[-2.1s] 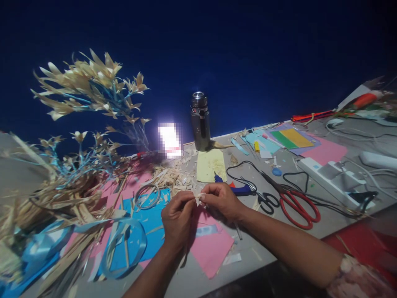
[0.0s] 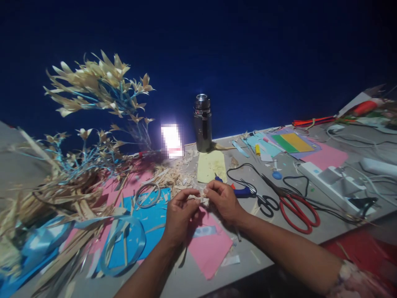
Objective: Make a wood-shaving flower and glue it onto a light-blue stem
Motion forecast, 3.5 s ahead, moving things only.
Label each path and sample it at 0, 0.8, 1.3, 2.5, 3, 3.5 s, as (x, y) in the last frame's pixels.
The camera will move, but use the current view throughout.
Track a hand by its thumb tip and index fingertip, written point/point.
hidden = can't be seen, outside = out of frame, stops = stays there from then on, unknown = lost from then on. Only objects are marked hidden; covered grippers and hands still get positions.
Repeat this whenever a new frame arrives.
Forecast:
small wood-shaving flower: (202, 197) (197, 196) (200, 201) (202, 201) (203, 200) (189, 196)
left hand: (200, 199)/(197, 195) (196, 196)/(192, 198) (198, 200)/(196, 200) (201, 201)/(197, 200) (202, 200)/(195, 197) (188, 192)/(186, 195)
right hand: (203, 191)/(206, 196) (202, 191)/(200, 194) (202, 190)/(204, 198) (203, 190)/(205, 195) (203, 190)/(205, 192) (245, 165)/(245, 169)

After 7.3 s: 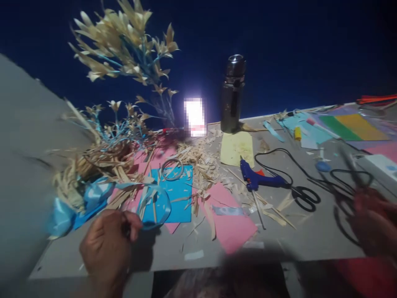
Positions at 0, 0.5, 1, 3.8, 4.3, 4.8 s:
large red-handled scissors: hidden hidden (251, 230) (255, 220) (287, 207) (328, 183)
left hand: (121, 209)/(127, 223) (84, 229)/(94, 240) (99, 230)/(100, 236) unknown

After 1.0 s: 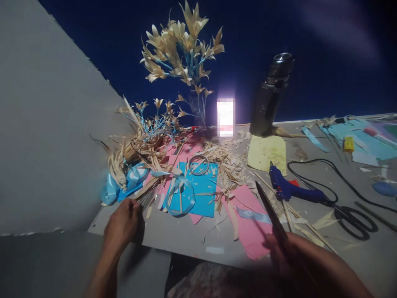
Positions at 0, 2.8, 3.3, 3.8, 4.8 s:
large red-handled scissors: (282, 238) (296, 228) (339, 223) (396, 208) outside
right hand: (280, 239)/(265, 242) (270, 230)/(287, 243) (299, 220)/(325, 238) (396, 216)/(386, 207) (354, 181)/(338, 189)

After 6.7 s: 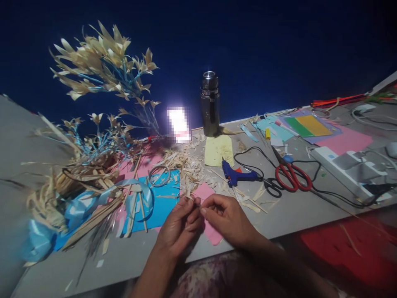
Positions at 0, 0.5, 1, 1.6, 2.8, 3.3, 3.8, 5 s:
small wood-shaving flower: (191, 195) (188, 196) (189, 194) (190, 195) (192, 186) (192, 178) (188, 176) (185, 179)
left hand: (196, 200)/(194, 201) (194, 201)/(193, 201) (195, 199)/(192, 201) (198, 200)/(189, 201) (195, 191)/(186, 188) (193, 178)/(192, 181) (192, 176)/(189, 183) (191, 183)/(190, 189)
right hand: (203, 211)/(202, 215) (201, 211)/(200, 216) (201, 210)/(200, 214) (201, 211)/(200, 215) (195, 197)/(194, 203) (198, 186)/(197, 192) (193, 186)/(193, 192) (188, 187)/(194, 195)

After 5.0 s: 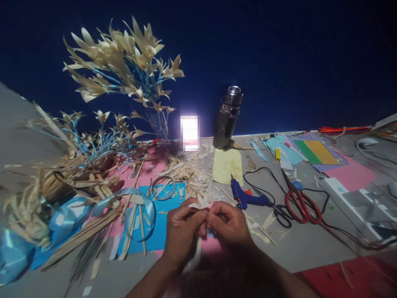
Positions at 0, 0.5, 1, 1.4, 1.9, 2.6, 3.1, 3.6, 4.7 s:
small wood-shaving flower: (201, 204) (201, 208) (196, 215) (200, 218) (199, 218) (204, 215) (212, 224) (189, 221) (175, 197)
left hand: (208, 210)/(205, 216) (204, 212)/(205, 212) (206, 219)/(204, 225) (204, 219)/(204, 225) (196, 217)/(202, 229) (197, 216)/(204, 223) (206, 221)/(213, 228) (190, 216)/(191, 223) (179, 200)/(178, 203)
right hand: (205, 215)/(210, 223) (214, 211)/(211, 211) (209, 220)/(204, 219) (210, 216)/(203, 223) (208, 215)/(201, 224) (221, 202)/(213, 205) (214, 212)/(220, 221) (225, 208)/(226, 219) (201, 232)/(198, 240)

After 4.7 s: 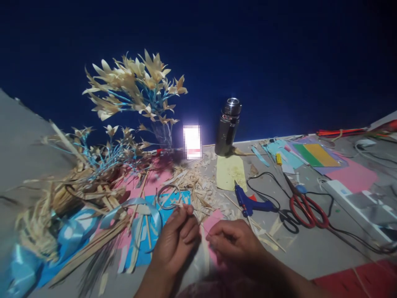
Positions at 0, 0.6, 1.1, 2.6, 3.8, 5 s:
small wood-shaving flower: (184, 204) (181, 205) (180, 205) (185, 204) (192, 211) (191, 211)
left hand: (188, 208)/(186, 211) (186, 211)/(185, 211) (186, 211)/(186, 212) (190, 211)/(191, 214) (202, 219)/(200, 222) (201, 221)/(202, 223)
right hand: (210, 240)/(207, 248) (210, 248)/(205, 256) (210, 248)/(206, 256) (210, 245)/(210, 258) (212, 238)/(212, 246) (214, 241)/(213, 247)

